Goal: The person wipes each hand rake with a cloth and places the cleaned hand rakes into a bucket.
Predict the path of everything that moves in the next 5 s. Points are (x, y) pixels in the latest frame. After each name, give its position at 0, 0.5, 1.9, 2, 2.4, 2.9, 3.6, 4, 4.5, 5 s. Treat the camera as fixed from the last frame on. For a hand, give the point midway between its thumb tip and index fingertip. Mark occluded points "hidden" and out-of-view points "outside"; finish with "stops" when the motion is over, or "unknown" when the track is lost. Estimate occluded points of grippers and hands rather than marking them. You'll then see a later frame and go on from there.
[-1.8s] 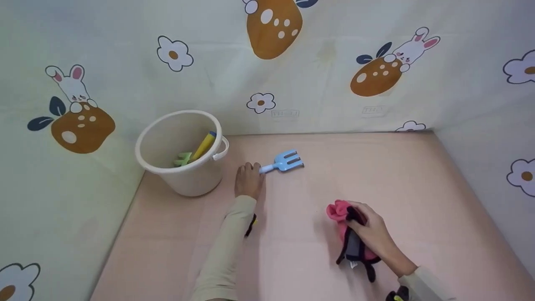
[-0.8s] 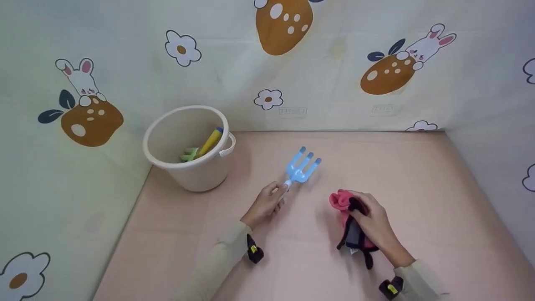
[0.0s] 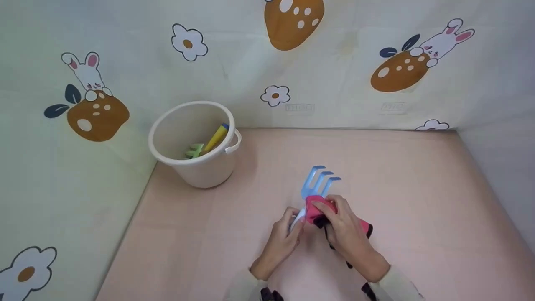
light blue hand rake: (305, 203) (309, 210) (312, 216) (313, 216) (311, 218) (302, 216) (306, 211) (309, 213) (310, 215) (312, 221)
pink and gray cloth with black trim: (324, 214) (330, 217) (340, 206) (340, 205) (343, 208) (354, 216) (327, 223) (330, 221) (330, 216) (334, 209)
left hand: (302, 220) (304, 228) (308, 232) (309, 232) (306, 233) (297, 229) (304, 231) (304, 233) (305, 235) (306, 237)
right hand: (315, 212) (321, 217) (334, 203) (334, 203) (338, 206) (347, 202) (319, 217) (321, 214) (320, 213) (327, 205)

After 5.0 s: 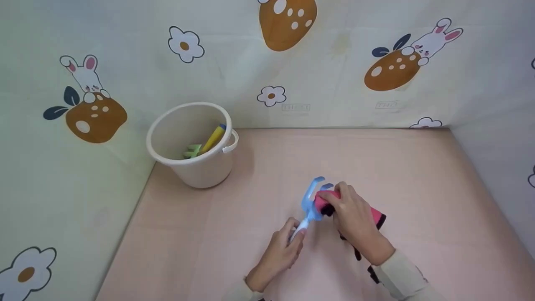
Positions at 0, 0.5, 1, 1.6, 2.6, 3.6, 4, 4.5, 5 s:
light blue hand rake: (309, 217) (310, 219) (311, 222) (310, 219) (306, 214) (312, 225) (316, 227) stops
pink and gray cloth with black trim: (330, 206) (331, 204) (328, 205) (331, 202) (332, 224) (333, 224) (333, 223) (333, 214) (329, 209)
left hand: (303, 234) (305, 235) (308, 237) (305, 234) (303, 231) (307, 239) (308, 240) stops
right hand: (324, 201) (326, 201) (326, 208) (330, 202) (320, 216) (324, 216) (321, 211) (325, 206) (326, 204)

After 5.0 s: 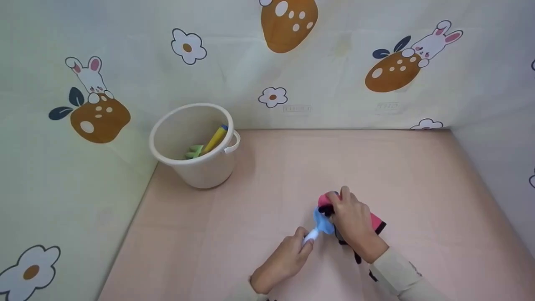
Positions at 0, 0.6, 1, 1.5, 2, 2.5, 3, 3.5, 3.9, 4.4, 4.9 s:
light blue hand rake: (318, 229) (303, 225) (308, 218) (310, 223) (314, 220) (315, 223) (318, 224) (307, 219) stops
pink and gray cloth with black trim: (330, 210) (358, 197) (332, 221) (330, 222) (328, 217) (330, 210) (329, 206) (345, 202) (326, 217) (325, 222) (329, 220)
left hand: (311, 242) (297, 239) (300, 232) (305, 237) (305, 236) (307, 238) (310, 240) (301, 233) (301, 229) (302, 233) (303, 234)
right hand: (327, 204) (352, 185) (322, 210) (318, 211) (323, 203) (325, 196) (323, 198) (340, 191) (318, 202) (313, 210) (319, 207)

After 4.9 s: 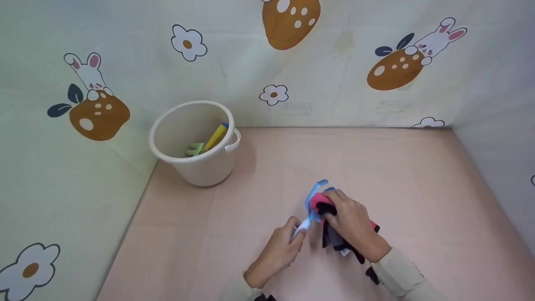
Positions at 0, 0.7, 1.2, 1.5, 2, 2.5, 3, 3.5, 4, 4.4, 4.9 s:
light blue hand rake: (310, 218) (312, 222) (303, 219) (311, 220) (306, 222) (307, 216) (306, 217) (307, 217) (304, 217) (297, 214) (299, 204)
pink and gray cloth with black trim: (329, 218) (332, 214) (347, 208) (327, 221) (329, 231) (337, 232) (338, 222) (335, 218) (337, 214) (347, 213) (336, 223)
left hand: (304, 233) (305, 235) (297, 233) (304, 233) (302, 232) (301, 232) (300, 232) (301, 233) (299, 231) (292, 229) (296, 220)
right hand: (320, 206) (324, 204) (340, 192) (319, 205) (314, 216) (321, 217) (328, 208) (330, 204) (334, 200) (345, 195) (326, 204)

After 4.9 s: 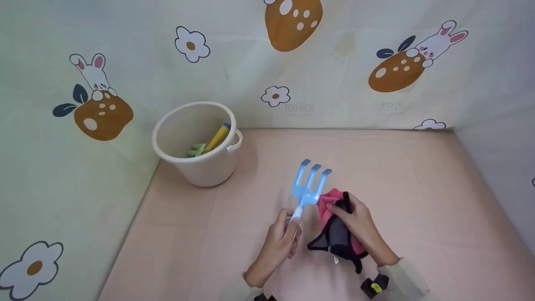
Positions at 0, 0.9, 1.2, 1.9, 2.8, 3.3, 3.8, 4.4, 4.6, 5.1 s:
light blue hand rake: (301, 205) (308, 201) (307, 204) (307, 208) (309, 207) (315, 204) (314, 204) (314, 207) stops
pink and gray cloth with black trim: (337, 224) (328, 215) (330, 216) (347, 207) (355, 208) (334, 220) (333, 217) (338, 214) (340, 213) (348, 207)
left hand: (297, 220) (303, 216) (301, 219) (299, 222) (302, 221) (308, 219) (306, 219) stops
right hand: (327, 205) (332, 199) (337, 199) (350, 190) (355, 186) (335, 200) (337, 199) (343, 196) (346, 194) (354, 189)

